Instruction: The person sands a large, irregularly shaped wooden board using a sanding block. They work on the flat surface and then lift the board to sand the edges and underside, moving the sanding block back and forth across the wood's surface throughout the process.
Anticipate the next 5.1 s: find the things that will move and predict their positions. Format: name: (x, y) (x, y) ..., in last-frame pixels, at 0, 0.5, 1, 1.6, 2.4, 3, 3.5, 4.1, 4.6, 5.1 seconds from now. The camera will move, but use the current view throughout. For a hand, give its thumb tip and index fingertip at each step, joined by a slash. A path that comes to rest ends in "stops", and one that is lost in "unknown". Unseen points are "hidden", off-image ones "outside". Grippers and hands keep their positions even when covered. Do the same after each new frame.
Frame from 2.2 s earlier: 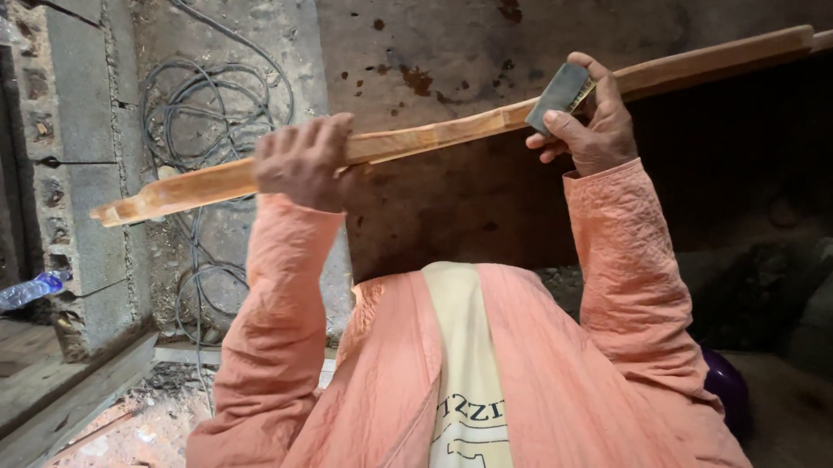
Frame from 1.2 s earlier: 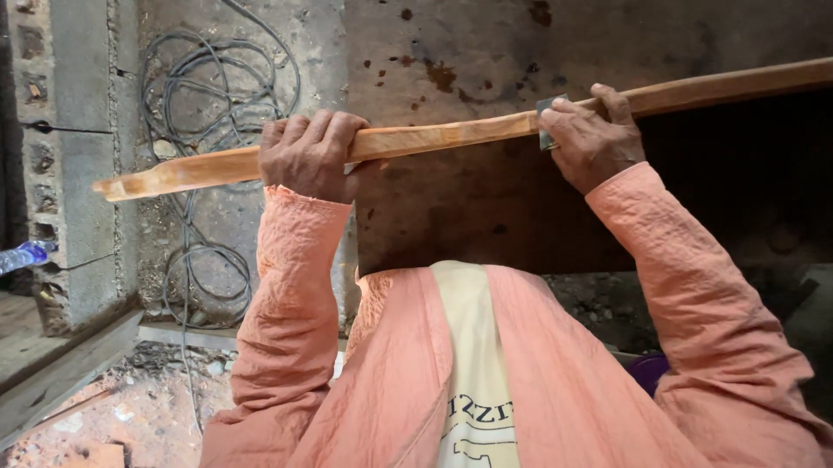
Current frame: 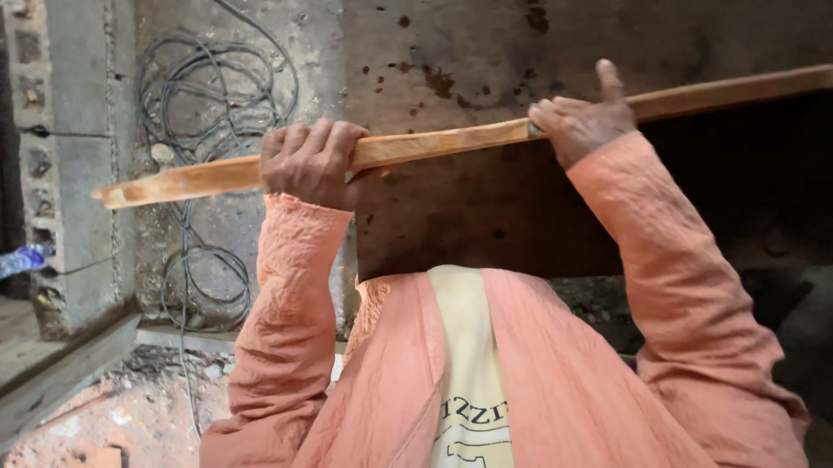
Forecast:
small gray folded sandpaper: (535, 129) (527, 124) (521, 119) (480, 132) (478, 124) (476, 131) (477, 121) (481, 129) (485, 127) (483, 122)
right hand: (557, 130)/(533, 114) (532, 123)/(523, 114) (528, 120)/(524, 131) (495, 128)/(491, 134) (505, 127)/(487, 125) (486, 139)/(476, 132) (493, 120)/(483, 122) (492, 135)/(483, 128) (496, 135)/(489, 133) (503, 127)/(491, 124)

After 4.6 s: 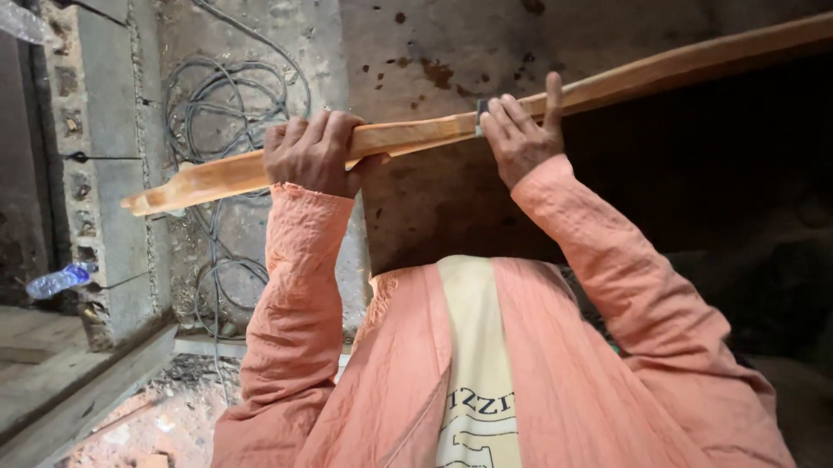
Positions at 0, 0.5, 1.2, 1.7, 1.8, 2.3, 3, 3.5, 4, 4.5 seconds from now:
long shaped wooden board: (472, 125) (477, 131) (475, 132) (477, 129) (479, 134) (487, 128) (495, 126) (492, 131) (481, 135) (444, 145)
small gray folded sandpaper: (483, 116) (482, 112) (487, 112) (486, 109) (484, 108) (504, 199) (519, 173) stops
dark sandpaper sheet with yellow backing: hidden hidden hidden hidden hidden hidden hidden (823, 135) (575, 195) (416, 126)
left hand: (394, 150)/(352, 132) (395, 150)/(352, 134) (394, 151)/(352, 133) (397, 152)/(350, 135) (396, 151)/(349, 136) (387, 155)/(358, 129) (385, 155)/(345, 134) (384, 165)/(350, 141) (388, 164)/(392, 130) (382, 166)/(395, 126)
right hand: (493, 121)/(486, 120) (499, 114)/(488, 112) (497, 104)/(494, 121) (507, 110)/(499, 122) (504, 110)/(495, 117) (508, 199)/(507, 193) (761, 174)/(824, 153) (809, 139)/(816, 140) (650, 159)/(648, 124) (432, 106)/(436, 80)

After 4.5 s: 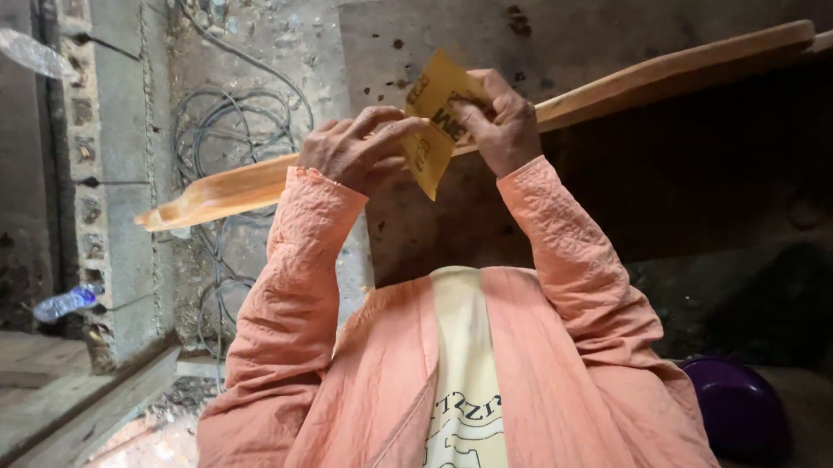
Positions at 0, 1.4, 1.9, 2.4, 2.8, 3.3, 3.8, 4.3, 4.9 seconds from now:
long shaped wooden board: (466, 140) (449, 141) (434, 143) (413, 146) (441, 141) (452, 136) (436, 143) stops
dark sandpaper sheet with yellow backing: (440, 121) (468, 124) (462, 122) (462, 136) (428, 146) (415, 153) (553, 116) (514, 130) (561, 90)
left hand: (405, 159)/(421, 119) (358, 170)/(329, 135) (359, 169)/(327, 135) (375, 170)/(361, 127) (397, 168)/(384, 129) (384, 158)/(360, 153) (329, 180)/(292, 143) (328, 174)/(288, 157) (329, 177)/(289, 156)
right hand: (456, 102)/(460, 77) (479, 138)/(467, 126) (479, 137)/(467, 127) (463, 133)/(469, 129) (427, 146)/(443, 144) (408, 179)/(411, 172) (576, 108)/(572, 87) (531, 137)/(520, 115) (557, 93)/(551, 75)

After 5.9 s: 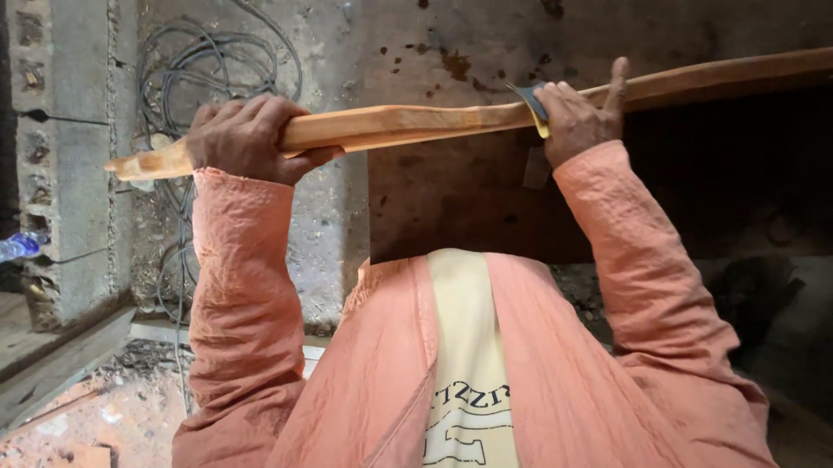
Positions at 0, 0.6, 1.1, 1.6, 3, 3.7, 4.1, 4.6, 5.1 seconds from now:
small gray folded sandpaper: (535, 168) (535, 168) (535, 168) (535, 168) (535, 168) (553, 90) (568, 29) hidden hidden
dark sandpaper sheet with yellow backing: (534, 107) (533, 96) (538, 99) (534, 109) (525, 105) (516, 185) (577, 83) (530, 131) (605, 115)
left hand: (343, 150)/(297, 123) (346, 150)/(295, 126) (344, 151)/(295, 129) (342, 149)/(295, 125) (344, 151)/(299, 126) (338, 154)/(304, 126) (346, 160)/(298, 131) (353, 171)/(309, 149) (356, 178)/(311, 159)
right hand: (549, 107)/(535, 90) (556, 105)/(544, 103) (552, 109)/(534, 90) (556, 107)/(541, 94) (526, 109)/(531, 107) (517, 191)/(517, 191) (588, 98)/(594, 96) (553, 140)/(540, 118) (597, 117)/(593, 97)

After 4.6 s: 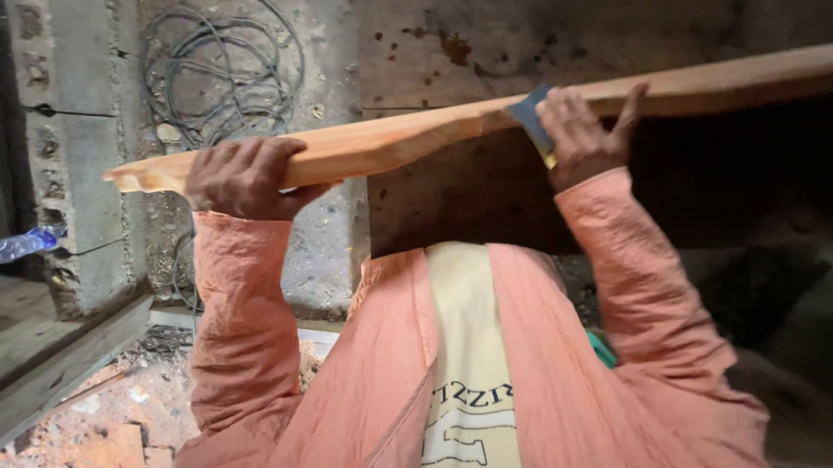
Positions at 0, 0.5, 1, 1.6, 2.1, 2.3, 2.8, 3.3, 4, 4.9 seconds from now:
dark sandpaper sheet with yellow backing: (534, 118) (615, 100) (597, 119) (534, 123) (508, 130) (585, 123) (588, 118) (506, 126) (498, 115) (511, 121)
left hand: (343, 171)/(295, 149) (345, 178)/(297, 160) (337, 196)/(311, 171) (342, 215)/(316, 183) (344, 217)/(317, 184) (343, 212)/(314, 182) (346, 198)/(307, 174) (348, 177)/(298, 156) stops
right hand: (558, 128)/(543, 105) (606, 103)/(602, 80) (608, 133)/(592, 111) (554, 131)/(551, 128) (528, 137)/(521, 118) (571, 137)/(566, 116) (608, 128)/(594, 104) (518, 139)/(505, 111) (506, 118)/(501, 100) (523, 126)/(513, 108)

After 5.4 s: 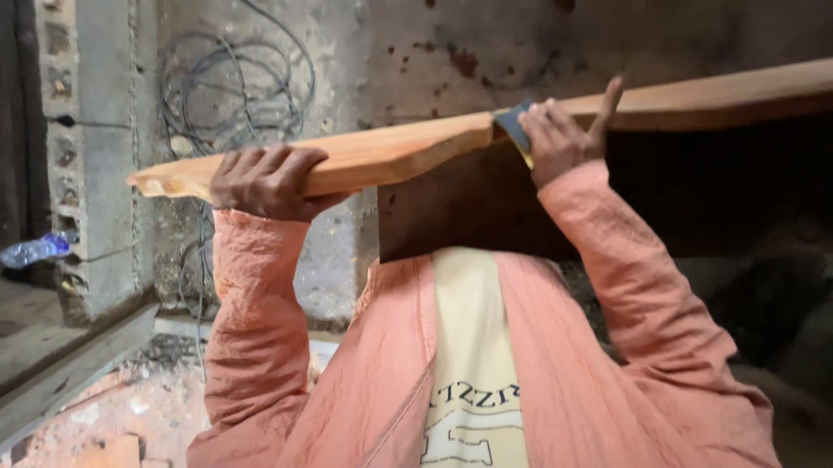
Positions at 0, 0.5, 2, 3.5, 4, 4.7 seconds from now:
dark sandpaper sheet with yellow backing: (515, 126) (519, 120) (490, 128) (537, 90) (534, 88) (486, 104)
left hand: (358, 176)/(318, 160) (353, 180)/(315, 159) (351, 179)/(320, 156) (350, 145)/(295, 127) stops
right hand: (539, 128)/(521, 119) (550, 116)/(530, 121) (497, 144)/(493, 118) (566, 98)/(546, 79) (557, 101)/(543, 75) (497, 113)/(480, 94)

